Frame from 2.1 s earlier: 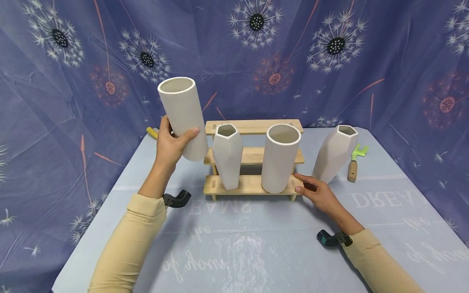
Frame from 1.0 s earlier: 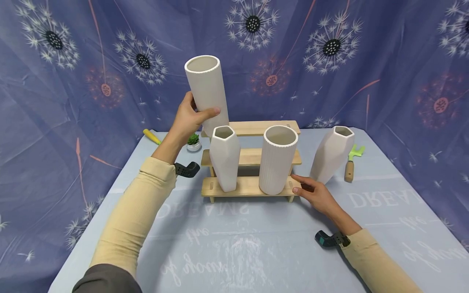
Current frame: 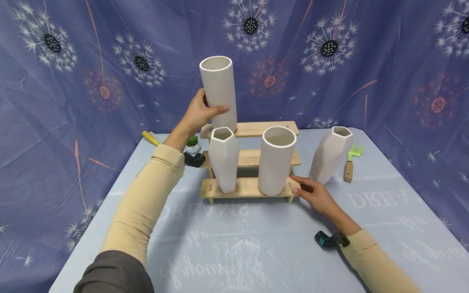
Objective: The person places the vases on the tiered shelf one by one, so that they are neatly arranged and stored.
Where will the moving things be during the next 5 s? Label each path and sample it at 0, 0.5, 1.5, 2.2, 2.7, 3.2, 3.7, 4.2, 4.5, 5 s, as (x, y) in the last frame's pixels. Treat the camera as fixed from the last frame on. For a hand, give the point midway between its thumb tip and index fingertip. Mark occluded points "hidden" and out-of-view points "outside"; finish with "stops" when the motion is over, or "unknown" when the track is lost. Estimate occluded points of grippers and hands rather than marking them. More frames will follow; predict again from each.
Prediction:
left hand: (221, 97) (222, 96) (220, 95) (206, 107) (198, 125) (194, 147) (195, 167) (202, 182) (206, 185) (210, 186)

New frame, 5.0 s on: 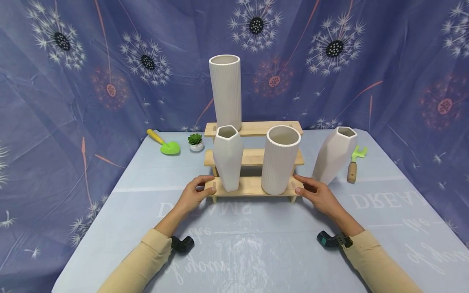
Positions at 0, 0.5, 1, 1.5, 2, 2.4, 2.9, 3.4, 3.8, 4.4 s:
right hand: (297, 183) (297, 184) (301, 185) (317, 186) (334, 183) (344, 175) (343, 165) (338, 162) stops

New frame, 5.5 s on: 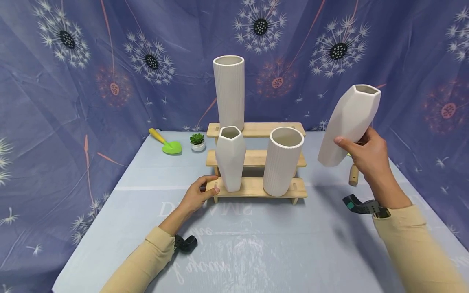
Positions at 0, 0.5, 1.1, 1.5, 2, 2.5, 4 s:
tall white faceted vase: (349, 125) (341, 107) (325, 93) (311, 90) (302, 89) (293, 90) (289, 90)
right hand: (348, 129) (339, 114) (321, 100) (310, 96) (300, 95) (292, 96) (289, 95)

